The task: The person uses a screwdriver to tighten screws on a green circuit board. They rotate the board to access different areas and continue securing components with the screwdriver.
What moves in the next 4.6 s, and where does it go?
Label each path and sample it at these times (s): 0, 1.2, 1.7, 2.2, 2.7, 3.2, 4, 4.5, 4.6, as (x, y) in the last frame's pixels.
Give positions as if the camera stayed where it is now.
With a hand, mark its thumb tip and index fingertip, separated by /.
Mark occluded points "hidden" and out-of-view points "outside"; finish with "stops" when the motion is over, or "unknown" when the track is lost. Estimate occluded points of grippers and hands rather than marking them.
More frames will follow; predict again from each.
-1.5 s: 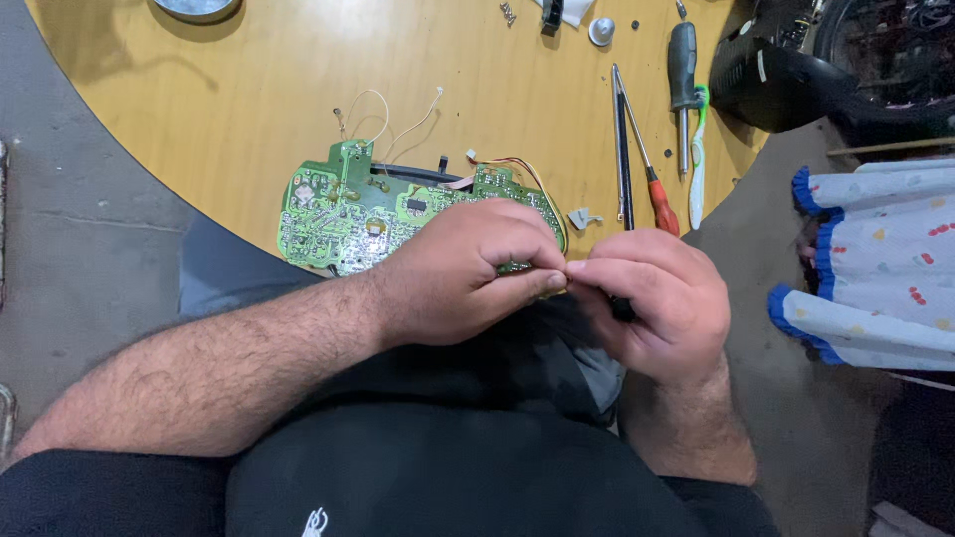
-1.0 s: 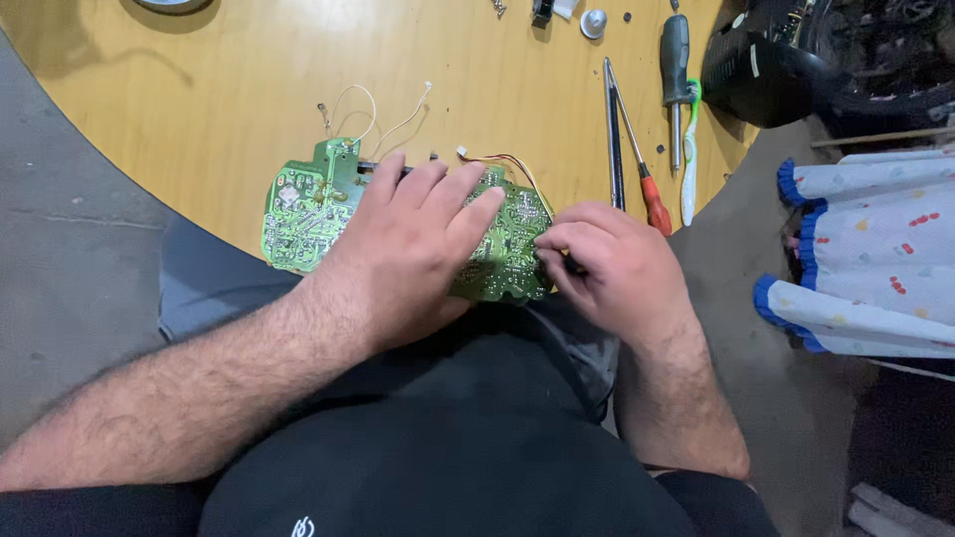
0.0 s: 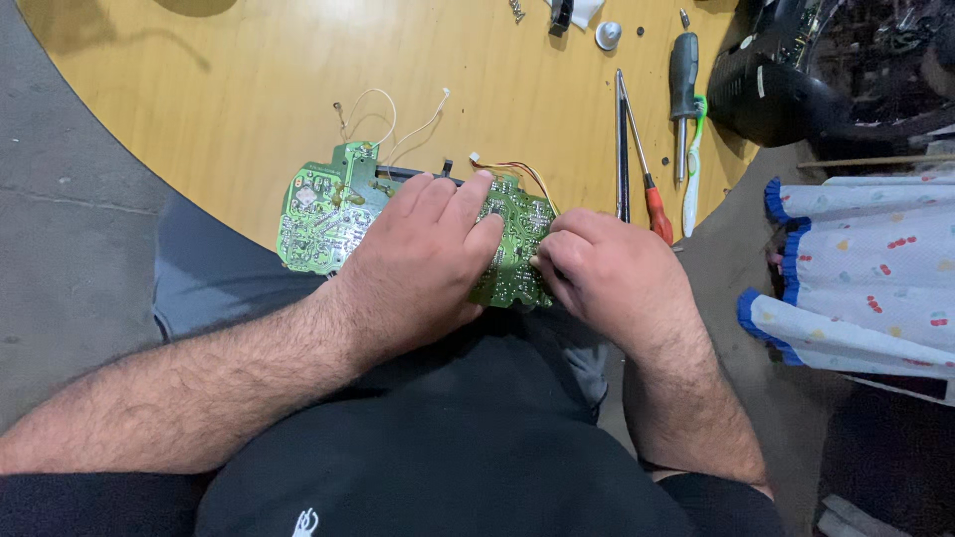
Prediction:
black and yellow screwdriver: hidden hidden hidden hidden (710, 287) (635, 269) (624, 267) (640, 266) (638, 267)
right hand: (541, 260)/(552, 262) (535, 255)/(553, 255) (540, 262)/(541, 247) (538, 261)/(550, 256) (755, 303)/(814, 312) (654, 284)/(695, 290) (648, 297)/(690, 252) (663, 288)/(739, 265) (647, 285)/(738, 269)

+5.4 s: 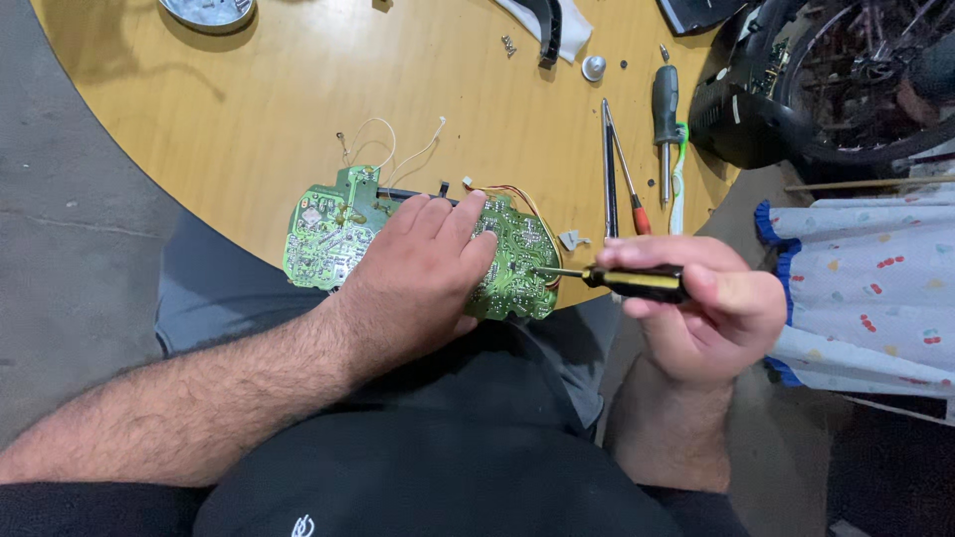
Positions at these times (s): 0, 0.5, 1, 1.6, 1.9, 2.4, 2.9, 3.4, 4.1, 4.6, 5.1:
black and yellow screwdriver: (615, 279) (617, 278) (622, 263) (614, 277) (610, 278) (618, 263) stops
right hand: (632, 307)/(694, 271) (597, 295)/(701, 284) (633, 295)/(711, 258) (597, 302)/(689, 267) (614, 308)/(683, 276) (597, 272)/(693, 255) (620, 289)/(702, 237) (633, 283)/(691, 254) (598, 280)/(701, 250) (598, 270)/(698, 243) (592, 277)/(693, 249)

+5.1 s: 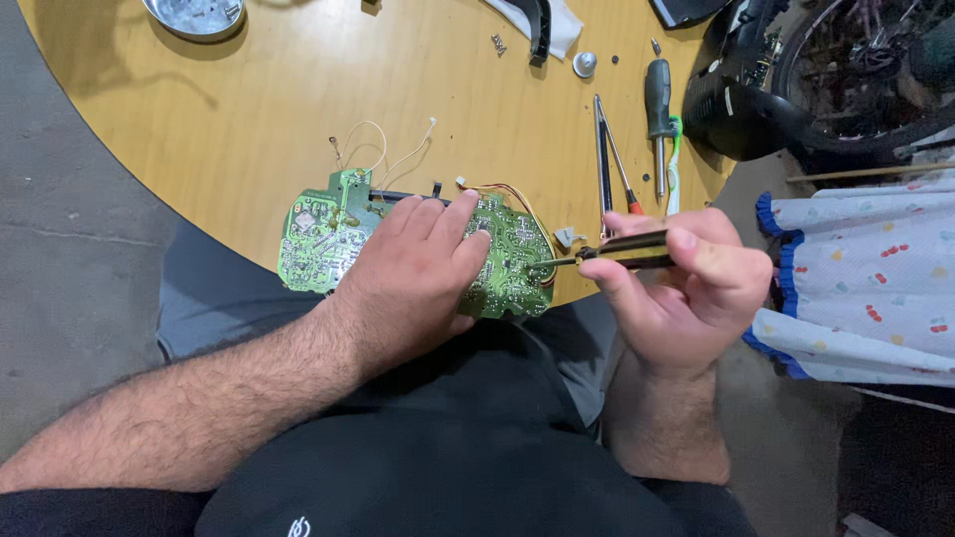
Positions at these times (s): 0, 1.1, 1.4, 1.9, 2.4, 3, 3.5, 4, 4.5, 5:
black and yellow screwdriver: (606, 254) (609, 257) (591, 262) (592, 256) (588, 275) (594, 266) (604, 256) (647, 261) (478, 246) (396, 233)
left hand: (450, 311)/(467, 245) (451, 307)/(467, 245) (452, 306)/(468, 245) (452, 305)/(464, 250) (451, 307)/(463, 247) (451, 303)/(469, 246) (452, 319)/(472, 244) (349, 301)/(336, 159) (376, 311)/(362, 188) (368, 317)/(362, 197)
right hand: (584, 271)/(681, 241) (604, 258)/(685, 240) (625, 278)/(649, 261) (603, 265)/(658, 247) (610, 293)/(641, 280) (599, 275)/(658, 265) (631, 269)/(677, 249) (690, 289)/(781, 247) (513, 268)/(544, 214) (427, 245)/(438, 196)

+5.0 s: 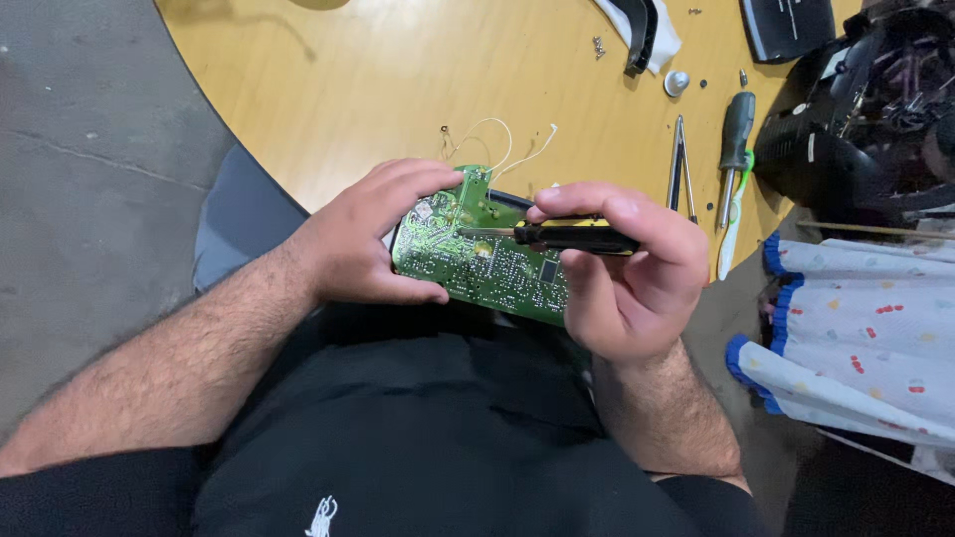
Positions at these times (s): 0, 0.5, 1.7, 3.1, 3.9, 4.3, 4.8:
black and yellow screwdriver: (552, 234) (541, 236) (513, 235) (675, 257) (711, 239) (704, 229) (682, 227)
left hand: (442, 302)/(458, 179) (443, 302)/(460, 178) (439, 304)/(456, 180) (436, 274)/(446, 169) (437, 296)/(457, 158) (503, 88)/(515, 59) (589, 53)/(609, 33)
right hand: (577, 252)/(616, 207) (574, 253)/(610, 212) (511, 243)/(539, 211) (657, 282)/(656, 283) (698, 260)/(703, 265) (695, 260)/(695, 267) (669, 265)/(672, 269)

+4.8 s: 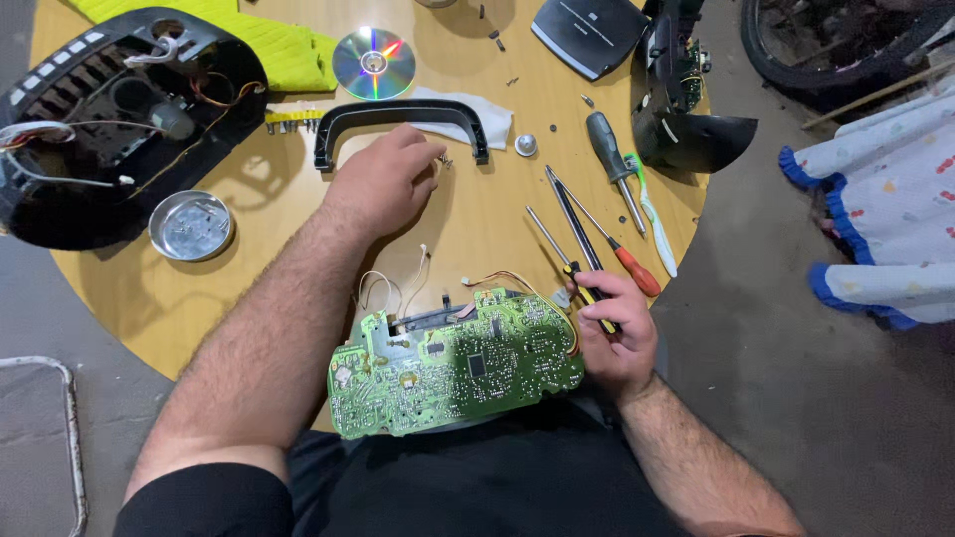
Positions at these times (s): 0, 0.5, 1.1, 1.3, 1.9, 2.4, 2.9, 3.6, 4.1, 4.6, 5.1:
black and yellow screwdriver: (576, 274) (573, 271) (572, 271) (571, 271) (569, 271) (574, 271) (537, 289) (467, 263) (561, 305) (540, 308) (527, 313)
small metal screw: hidden hidden hidden hidden hidden hidden (448, 235) (437, 240) (524, 295) (509, 297) hidden
left hand: (431, 179)/(438, 156) (429, 178)/(421, 170) (428, 178)/(428, 172) (428, 184)/(428, 178) (420, 189)/(418, 183) (422, 186)/(421, 189) (448, 237)/(434, 217) (444, 242)/(430, 207) (449, 299)/(476, 272) (458, 310)/(481, 291) (461, 311)/(487, 285)
right hand: (583, 313)/(589, 314) (583, 309)/(588, 309) (580, 306)/(587, 308) (580, 305)/(587, 306) (577, 305)/(584, 307) (577, 304)/(589, 310) (512, 270)/(498, 269) (436, 236)/(437, 234) (531, 298)/(532, 296) (518, 297)/(522, 296) (522, 303)/(519, 295)

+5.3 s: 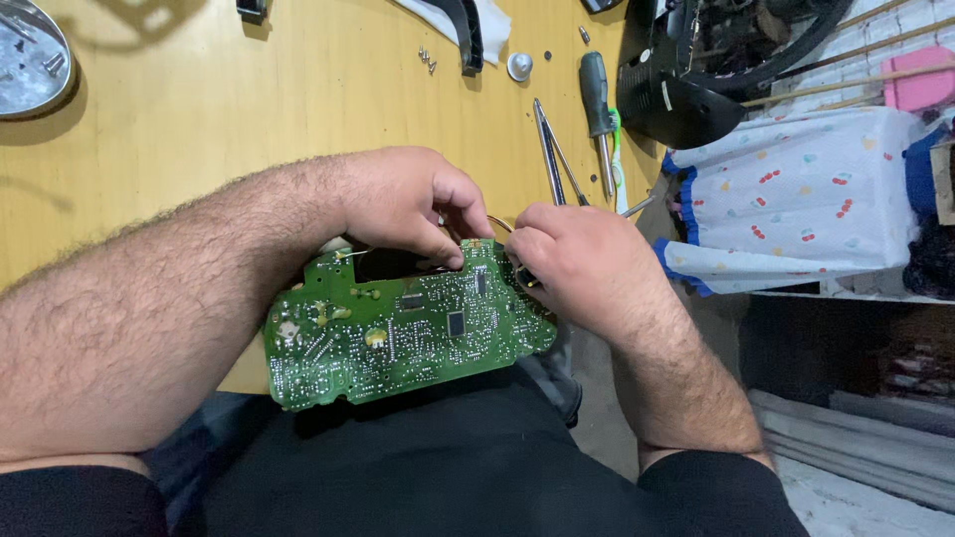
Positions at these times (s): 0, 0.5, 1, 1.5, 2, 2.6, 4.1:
black and yellow screwdriver: (527, 276) (529, 276) (530, 272) (534, 276) (532, 273) (729, 262) (594, 229)
left hand: (460, 263)/(488, 236) (459, 264)/(488, 239) (459, 267)/(486, 241) (458, 265)/(486, 238) (456, 263)/(488, 237) (466, 273)/(510, 246) (467, 272)/(512, 247)
right hand: (527, 272)/(529, 254) (524, 270)/(528, 254) (512, 258)/(521, 251) (518, 259)/(528, 260) (516, 261)/(521, 254) (764, 301)/(814, 235) (640, 240)/(678, 171)

